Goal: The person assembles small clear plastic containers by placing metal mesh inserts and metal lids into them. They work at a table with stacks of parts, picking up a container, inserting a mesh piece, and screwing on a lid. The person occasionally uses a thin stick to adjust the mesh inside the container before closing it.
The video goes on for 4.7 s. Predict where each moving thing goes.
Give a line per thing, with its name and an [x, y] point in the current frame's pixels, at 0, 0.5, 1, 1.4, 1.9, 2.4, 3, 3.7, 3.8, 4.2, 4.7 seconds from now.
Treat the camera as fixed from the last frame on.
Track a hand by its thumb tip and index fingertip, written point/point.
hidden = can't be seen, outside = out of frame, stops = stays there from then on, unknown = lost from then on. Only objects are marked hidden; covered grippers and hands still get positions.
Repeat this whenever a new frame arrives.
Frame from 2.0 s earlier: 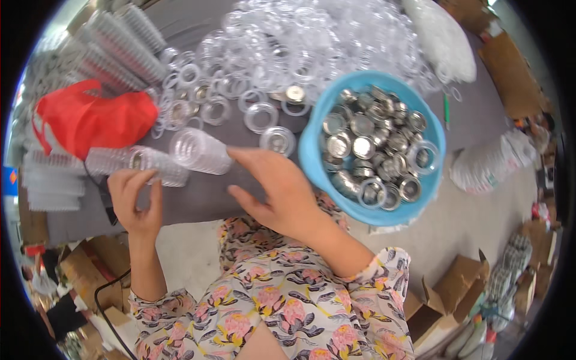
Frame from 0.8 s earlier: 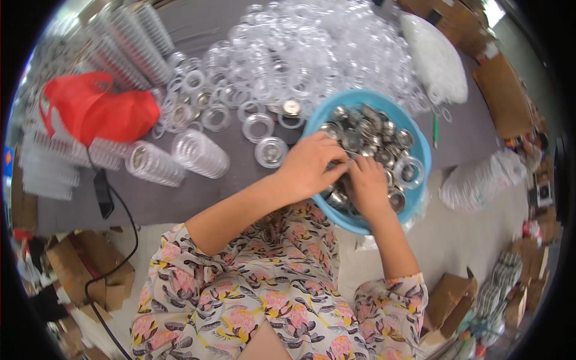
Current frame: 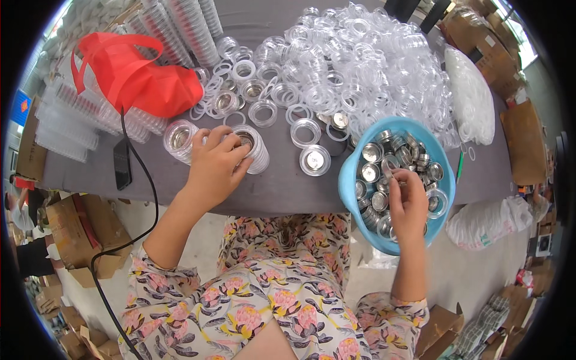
clear plastic lid ring: [245, 141] [242, 142] [162, 124] [176, 131] [175, 133] hidden hidden hidden hidden hidden hidden
clear plastic lid ring: hidden hidden [243, 145] [243, 145] [246, 146] [160, 122] [165, 128] [170, 129] stops
round metal mesh insert: [243, 140] [241, 141] [161, 124] [175, 130] [174, 134] hidden hidden hidden hidden hidden hidden
round metal mesh insert: [391, 168] [262, 124] [264, 126] [243, 145] [246, 145] [160, 122] [165, 128] stops
round metal mesh insert: hidden hidden hidden hidden hidden hidden hidden hidden hidden [232, 136] [244, 151]
round metal mesh insert: hidden hidden hidden hidden hidden hidden hidden hidden hidden [367, 182] [267, 141]
left hand: [244, 161]/[247, 146] [244, 158]/[248, 148] [164, 141]/[165, 126] [175, 148]/[175, 133] [246, 167]/[254, 150] [169, 144]/[167, 129] [170, 131]/[165, 118] [355, 184]/[356, 180] [358, 186]/[358, 184] [241, 154]/[244, 142] [245, 167]/[249, 156]
right hand: [391, 181]/[393, 179] [265, 133]/[264, 128] [262, 137]/[264, 133] [245, 161]/[246, 150] [243, 173]/[262, 131] [238, 171]/[255, 135] [373, 205]/[377, 198] [370, 199]/[374, 195] [377, 194]/[381, 188] [358, 193]/[360, 176] [245, 174]/[269, 137]

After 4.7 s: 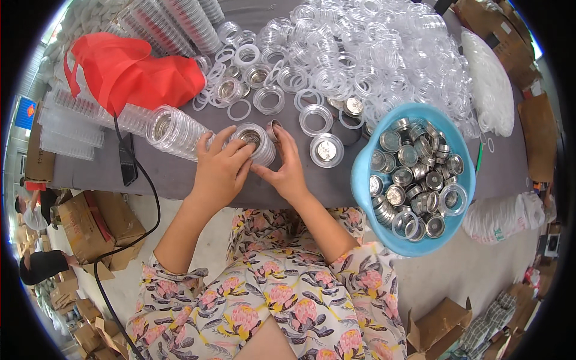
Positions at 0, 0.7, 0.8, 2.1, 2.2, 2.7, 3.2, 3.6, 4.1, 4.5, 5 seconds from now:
clear plastic lid ring: [249, 142] [137, 117] [153, 120] [158, 120] [158, 120] hidden hidden hidden hidden hidden hidden
clear plastic lid ring: hidden [252, 142] [252, 142] [252, 143] [254, 143] [141, 122] [158, 109] [146, 117] stops
round metal mesh insert: [249, 141] [138, 116] [156, 119] [157, 121] [157, 121] hidden hidden hidden hidden hidden hidden
round metal mesh insert: [273, 130] [271, 128] [274, 130] [252, 142] [254, 142] [141, 123] [156, 108] [144, 118] stops
left hand: [248, 160]/[252, 148] [138, 140]/[136, 128] [145, 140]/[143, 128] [256, 158]/[256, 149] [259, 160]/[257, 153] [150, 158]/[145, 138] [155, 128]/[154, 114] [289, 184]/[302, 161] [375, 180]/[379, 171] stops
right hand: [250, 167]/[275, 125] [250, 165]/[271, 126] [261, 153]/[276, 128] [250, 164]/[268, 127] [249, 162]/[268, 127] [246, 161]/[268, 124] [348, 219]/[355, 189] [374, 205]/[374, 185] [395, 186]/[395, 174] [385, 194]/[380, 183] [386, 207]/[386, 195]

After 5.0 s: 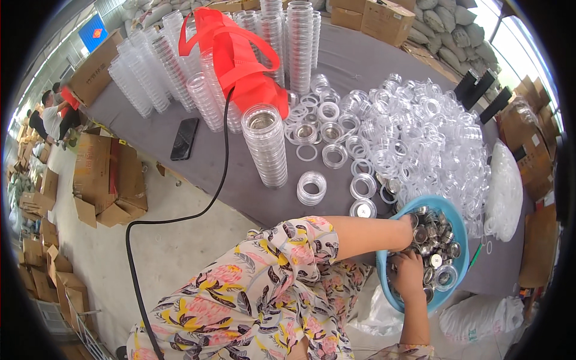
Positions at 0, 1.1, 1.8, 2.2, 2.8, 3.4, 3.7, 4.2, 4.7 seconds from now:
clear plastic lid ring: [311, 186] [311, 186] [309, 186] [311, 180] [259, 111] [251, 110] [251, 110] [251, 110] hidden
clear plastic lid ring: hidden hidden hidden [317, 193] [317, 193] [311, 191] [308, 192] [317, 195] [256, 101]
round metal mesh insert: hidden [307, 184] [308, 186] [310, 180] [256, 111] [250, 110] [250, 110] [250, 110] hidden
round metal mesh insert: hidden hidden hidden hidden hidden [309, 189] [308, 192] [315, 192] [256, 101]
left hand: [389, 248]/[391, 243] [314, 179]/[313, 168] [306, 199]/[312, 193] [304, 186]/[309, 177] [256, 121]/[265, 109] [299, 200]/[304, 194] [303, 205]/[304, 199] [304, 208]/[311, 198] [247, 112]/[256, 100]
right hand: [388, 273]/[392, 263] [386, 277]/[390, 257] [389, 282]/[389, 255] [392, 266]/[391, 254] [411, 253]/[410, 242] [313, 201]/[326, 184] [302, 212]/[325, 185] [295, 209]/[319, 183] [309, 217]/[326, 196]

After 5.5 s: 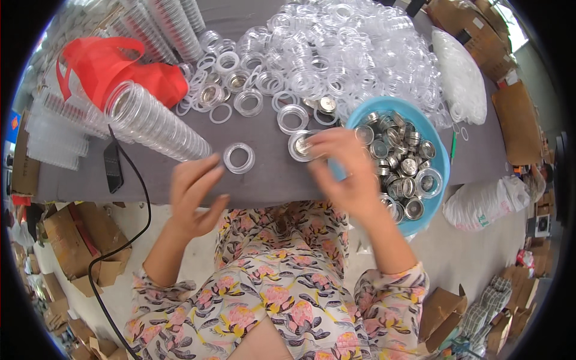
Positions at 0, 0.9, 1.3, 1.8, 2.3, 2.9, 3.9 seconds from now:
clear plastic lid ring: [239, 157] [240, 156] [240, 158] [240, 157] [195, 120] [138, 93] [138, 114]
round metal mesh insert: [315, 149] [241, 155] [241, 156] [240, 156] [200, 118] [143, 94] [141, 121]
left hand: [222, 193]/[220, 172] [241, 173]/[244, 163] [243, 174]/[245, 160] [244, 180]/[242, 162] [175, 187]/[145, 163] [139, 119]/[130, 93] [129, 111]/[130, 76]
right hand: [312, 164]/[312, 153] [246, 173]/[250, 140] [245, 172]/[247, 141] [242, 172]/[248, 141] [190, 153]/[209, 80] [168, 157]/[184, 81] [206, 184]/[205, 154]

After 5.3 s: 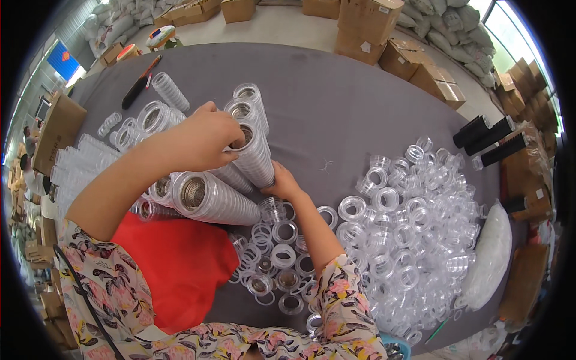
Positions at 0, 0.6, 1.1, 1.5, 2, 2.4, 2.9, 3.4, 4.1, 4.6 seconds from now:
tall stack of clear lids with metal inserts: [254, 157] [239, 157] stops
stack of empty clear plastic rings: [158, 265] [158, 265] [158, 265] [158, 265] [158, 265] [158, 265] [158, 265] [158, 265] [162, 269] [202, 322]
left hand: [229, 158]/[232, 147] [207, 267]/[228, 247] outside outside [280, 357]/[284, 353] outside [284, 354]/[288, 350] [192, 282]/[171, 274] [189, 267]/[168, 253] [226, 311]/[205, 293]
right hand: [262, 190]/[267, 160] [295, 239]/[307, 221] unknown

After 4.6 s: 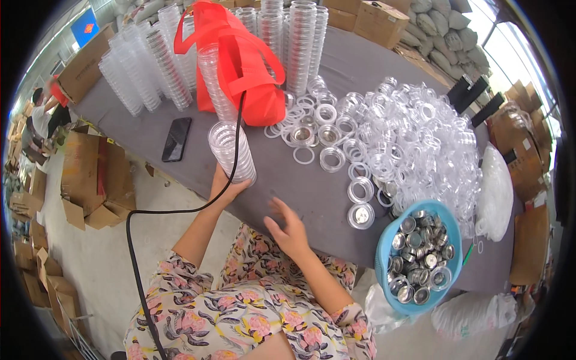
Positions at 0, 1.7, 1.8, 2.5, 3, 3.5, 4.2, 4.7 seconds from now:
stack of empty clear plastic rings: [232, 154] [322, 172] stops
clear lid with shiny metal centre: [361, 216] [353, 208] [349, 207] [341, 201] [346, 203] stops
round metal mesh insert: hidden hidden hidden hidden hidden hidden [385, 215] [345, 152]
left hand: [251, 181]/[233, 154] [295, 197]/[285, 170] [284, 193]/[276, 169] [298, 172]/[300, 164] [357, 268]/[363, 263] [388, 267]/[389, 260] [316, 174]/[324, 167] [309, 176]/[319, 170]
right hand: [265, 222]/[273, 199] [340, 219]/[351, 203] [335, 218]/[342, 203] [344, 205]/[349, 192] [385, 273]/[390, 263] [396, 269]/[402, 258] [374, 229]/[383, 222] [347, 160]/[343, 155]

